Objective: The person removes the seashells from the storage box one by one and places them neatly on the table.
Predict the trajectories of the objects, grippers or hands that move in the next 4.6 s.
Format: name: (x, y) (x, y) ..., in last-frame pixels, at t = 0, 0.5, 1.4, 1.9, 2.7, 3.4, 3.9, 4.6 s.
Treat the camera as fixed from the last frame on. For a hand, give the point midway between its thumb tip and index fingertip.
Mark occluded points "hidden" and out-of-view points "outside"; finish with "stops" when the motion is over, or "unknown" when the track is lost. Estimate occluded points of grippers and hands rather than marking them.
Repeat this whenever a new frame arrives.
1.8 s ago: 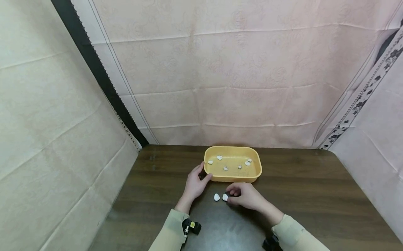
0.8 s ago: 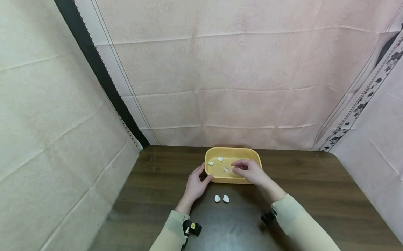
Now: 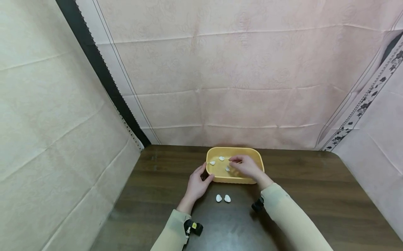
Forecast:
right hand: (229, 163) (228, 162) (223, 159) (220, 158) stops

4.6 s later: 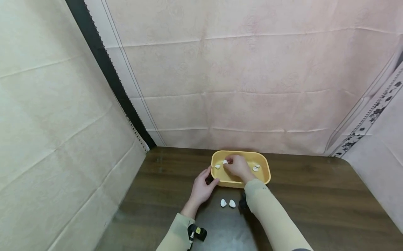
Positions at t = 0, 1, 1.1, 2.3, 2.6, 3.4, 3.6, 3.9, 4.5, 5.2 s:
white seashell: (225, 162) (227, 160) (228, 159) (233, 167) (236, 170) (239, 175) (239, 178) (239, 183) (241, 188) (242, 196)
right hand: (223, 162) (225, 160) (226, 160) (231, 168) (233, 170) (237, 176) (237, 178) (237, 184) (239, 190) (240, 198)

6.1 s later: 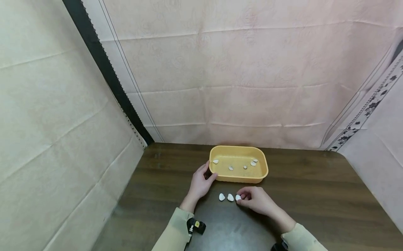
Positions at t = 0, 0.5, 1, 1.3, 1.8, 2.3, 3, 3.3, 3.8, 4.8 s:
right hand: (236, 199) (235, 201) (236, 201) (236, 200) (238, 197) (241, 189) (239, 178) (232, 168) (221, 161) (215, 162)

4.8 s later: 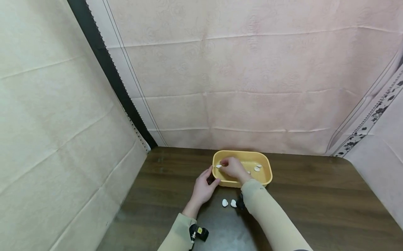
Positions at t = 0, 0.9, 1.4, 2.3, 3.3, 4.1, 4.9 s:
white seashell: (219, 166) (219, 165) (221, 164) (225, 162) (238, 173) (251, 200) (250, 203)
right hand: (218, 166) (217, 168) (220, 165) (223, 163) (236, 175) (250, 202) (248, 205)

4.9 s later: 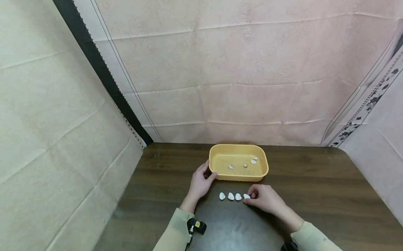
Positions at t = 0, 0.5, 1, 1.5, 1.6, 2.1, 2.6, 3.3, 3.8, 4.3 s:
right hand: (245, 199) (244, 199) (243, 200) (243, 200) (243, 200) (245, 198) (247, 186) (243, 157) stops

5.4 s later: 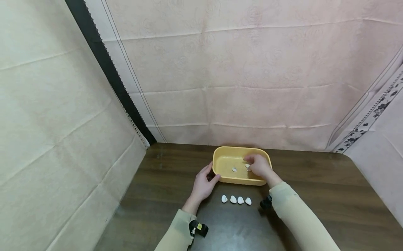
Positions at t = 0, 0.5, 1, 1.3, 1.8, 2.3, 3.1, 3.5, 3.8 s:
white seashell: (247, 165) (247, 165) (245, 162) (244, 160) (243, 163) (246, 167) (251, 186) (252, 192) (255, 196)
right hand: (246, 165) (244, 165) (242, 161) (241, 160) (240, 163) (243, 168) (249, 186) (250, 193) (252, 197)

